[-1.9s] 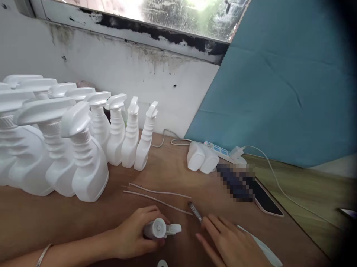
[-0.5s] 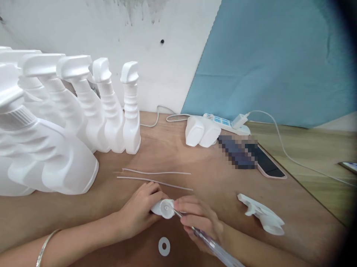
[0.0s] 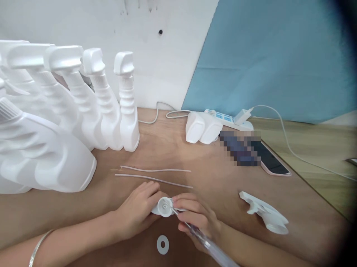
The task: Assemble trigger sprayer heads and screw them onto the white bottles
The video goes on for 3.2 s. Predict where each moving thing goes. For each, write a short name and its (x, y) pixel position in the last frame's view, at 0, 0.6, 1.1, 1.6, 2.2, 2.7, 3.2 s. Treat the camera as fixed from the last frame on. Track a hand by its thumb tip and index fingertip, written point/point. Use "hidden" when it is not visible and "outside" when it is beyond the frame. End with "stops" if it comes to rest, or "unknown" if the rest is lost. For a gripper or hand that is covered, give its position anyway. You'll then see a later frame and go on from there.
clear-handled screwdriver: (202, 237) (205, 237) (195, 231) (195, 186) (185, 182) (192, 186) (204, 187)
white trigger sprayer head: (164, 208) (167, 212) (167, 206) (170, 204) (170, 210) (167, 206) (168, 199)
left hand: (164, 207)/(167, 203) (159, 209)/(157, 212) (160, 209)/(157, 209) (160, 209)/(159, 209) (155, 208)/(157, 210) (154, 199)/(155, 207) (158, 200)/(149, 205)
right hand: (182, 225)/(177, 220) (180, 217)/(179, 219) (177, 210)/(172, 214) (182, 189)/(178, 197) (178, 184)/(178, 192) (187, 187)/(185, 194) (196, 184)/(195, 193)

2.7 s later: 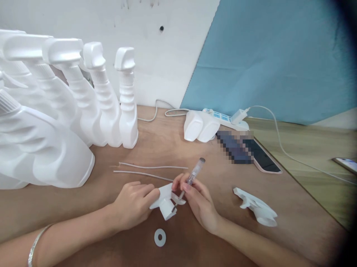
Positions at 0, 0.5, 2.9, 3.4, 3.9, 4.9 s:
clear-handled screwdriver: (190, 182) (199, 182) (217, 210) stops
white trigger sprayer head: (165, 201) (165, 194) (237, 207) stops
white trigger sprayer head: (125, 60) (125, 60) (125, 60) (280, 82) (338, 112) hidden
white plastic bottle: (129, 119) (129, 119) (129, 119) (182, 138) (196, 180) (200, 180)
left hand: (152, 195)/(153, 202) (157, 196)/(148, 200) (164, 245)/(168, 225) (163, 229)/(169, 222) (163, 222)/(158, 198) (156, 186)/(153, 225)
right hand: (185, 183)/(183, 190) (194, 180)/(193, 189) (107, 80)/(126, 77) (253, 75)/(251, 90) (327, 89)/(307, 117) unknown

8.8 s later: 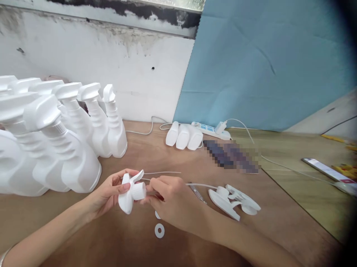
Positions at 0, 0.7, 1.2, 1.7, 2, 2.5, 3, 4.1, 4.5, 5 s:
clear-handled screwdriver: (199, 195) (199, 195) (199, 195) (199, 195) (205, 205) (180, 175) hidden (166, 175) (166, 176) (166, 186)
white trigger sprayer head: (131, 191) (116, 223) (118, 218) (138, 197) (147, 194) (146, 194) (146, 193) (147, 196) (149, 200) (151, 195)
thin white dip tube: (187, 185) (155, 172) (153, 173) (152, 179) stops
left hand: (132, 184)/(139, 176) (116, 233)/(121, 210) (117, 228)/(116, 217) (139, 206)/(143, 195) (150, 203)/(153, 192) (151, 204)/(153, 191) (150, 200)/(153, 190) (150, 201)/(154, 193) (148, 204)/(157, 194) (146, 206)/(158, 203)
right hand: (145, 196)/(154, 200) (131, 178)/(129, 181) (141, 185)/(141, 172) (158, 181)/(156, 173) (192, 191)/(199, 189) (178, 170)/(181, 163) (160, 204)/(153, 211) (162, 168)/(166, 166) (161, 172)/(165, 169) (160, 185)/(160, 180)

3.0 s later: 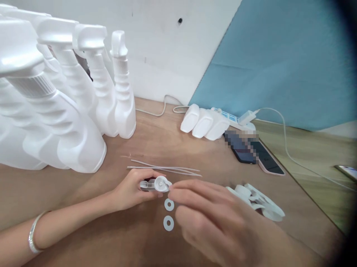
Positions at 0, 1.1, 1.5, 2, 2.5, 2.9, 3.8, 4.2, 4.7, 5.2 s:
clear-handled screwdriver: hidden (186, 168) (185, 169) (184, 181) (198, 205) (196, 209) stops
white trigger sprayer head: (157, 185) (158, 188) (162, 193) (163, 187) (157, 183) (159, 190) (242, 201) (254, 195) hidden hidden
left hand: (162, 193)/(166, 181) (162, 195)/(167, 185) (160, 198)/(171, 188) (158, 199)/(172, 198) (160, 191)/(162, 178) (162, 201)/(163, 182) unknown
right hand: (186, 212)/(177, 221) (186, 161)/(192, 159) (185, 166)/(190, 163) (182, 182)/(182, 176) (181, 192)/(180, 180) (179, 201)/(173, 178) (241, 199)/(247, 198) (250, 192)/(262, 191) (148, 122)/(153, 108) (113, 67)/(119, 72)

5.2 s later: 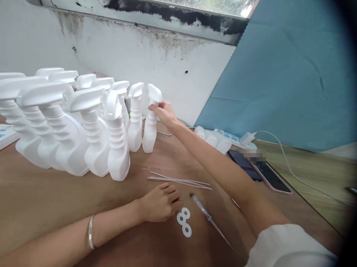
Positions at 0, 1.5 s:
white trigger sprayer head: (155, 95) (265, 159)
white plastic bottle: (150, 131) (192, 183)
left hand: (177, 209)/(175, 207) (192, 198)/(182, 172)
right hand: (150, 106)/(152, 108) (251, 148)/(254, 153)

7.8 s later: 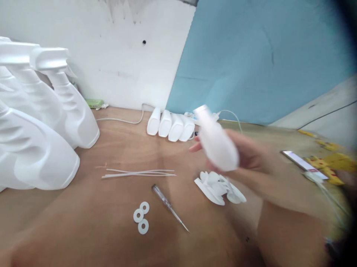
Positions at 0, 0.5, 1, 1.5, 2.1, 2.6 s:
white trigger sprayer head: (215, 139) (135, 182) (113, 220) (88, 244) (69, 215) (108, 216)
thin white dip tube: hidden (214, 203) (184, 203) (173, 197) (155, 169) (138, 171)
right hand: (208, 160)/(198, 147) (154, 187)/(141, 184) (142, 211)/(132, 212) (120, 220)/(109, 216) (121, 169)/(116, 169) (107, 177)/(103, 172)

